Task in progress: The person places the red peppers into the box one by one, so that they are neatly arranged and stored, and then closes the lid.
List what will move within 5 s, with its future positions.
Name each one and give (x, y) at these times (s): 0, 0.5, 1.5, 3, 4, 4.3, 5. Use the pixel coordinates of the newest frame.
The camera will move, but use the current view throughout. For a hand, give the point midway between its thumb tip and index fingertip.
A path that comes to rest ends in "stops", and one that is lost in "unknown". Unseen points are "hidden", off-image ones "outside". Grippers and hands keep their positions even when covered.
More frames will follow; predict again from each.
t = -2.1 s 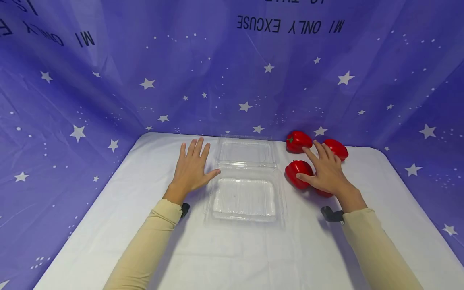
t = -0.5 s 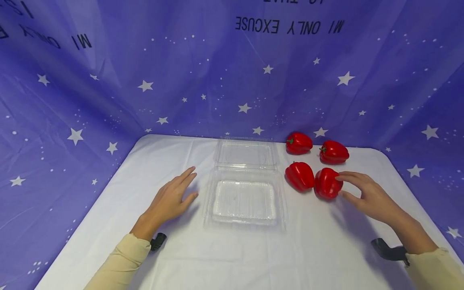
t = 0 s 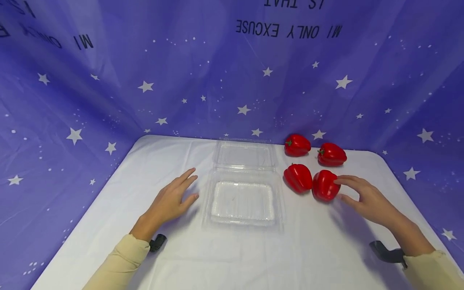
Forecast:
left hand: (196, 186) (204, 188) (208, 192) stops
right hand: (338, 191) (332, 187) (322, 178) (297, 176) (291, 177) (293, 178) (303, 181)

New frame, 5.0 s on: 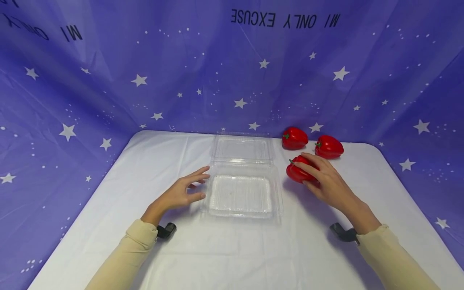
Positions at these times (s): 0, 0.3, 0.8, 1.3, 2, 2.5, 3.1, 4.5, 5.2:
red bell pepper: (301, 170) (300, 169) (294, 167) (281, 164) (262, 165) (251, 163) (237, 162) (231, 179) (225, 178)
right hand: (300, 175) (300, 174) (292, 172) (279, 170) (259, 173) (247, 169) (232, 167) (227, 181) (224, 181)

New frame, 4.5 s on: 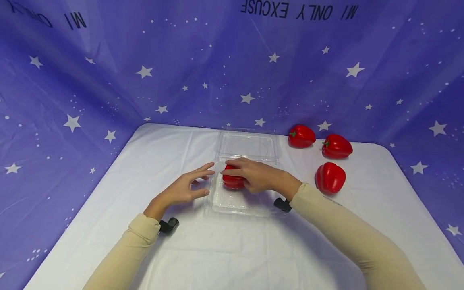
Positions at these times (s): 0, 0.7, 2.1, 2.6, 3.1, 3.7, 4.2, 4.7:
right hand: (232, 178) (228, 178) (238, 166) (273, 160) (326, 161) (353, 166) (342, 170) (329, 177)

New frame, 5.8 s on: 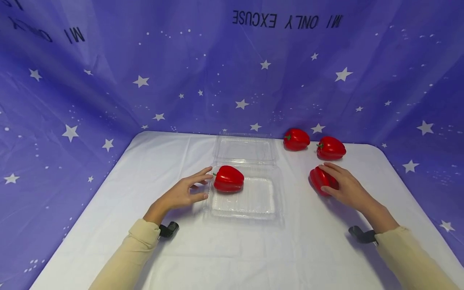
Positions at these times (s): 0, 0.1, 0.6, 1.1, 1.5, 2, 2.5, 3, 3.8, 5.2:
red bell pepper: (323, 180) (323, 181) (323, 180) (323, 181) (322, 181) (312, 183) (299, 180) (275, 182) (238, 191) (228, 198)
right hand: (322, 180) (323, 179) (323, 180) (322, 180) (320, 182) (312, 186) (300, 183) (274, 186) (234, 199) (225, 205)

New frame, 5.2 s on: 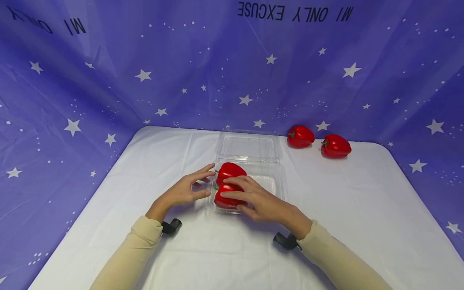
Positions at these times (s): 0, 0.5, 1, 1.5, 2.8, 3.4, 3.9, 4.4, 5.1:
right hand: (228, 203) (227, 204) (226, 203) (227, 202) (256, 184) (287, 154) (301, 139) (302, 136) (298, 139)

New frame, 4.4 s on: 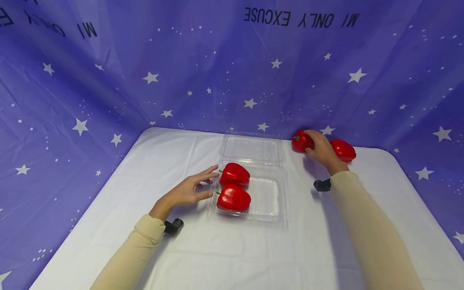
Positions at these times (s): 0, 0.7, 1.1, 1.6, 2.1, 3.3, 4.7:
red bell pepper: (303, 141) (305, 144) (304, 145) (307, 148) (309, 148) (318, 170) (296, 175)
right hand: (306, 140) (302, 143) (301, 144) (303, 146) (305, 147) (318, 173) (296, 177)

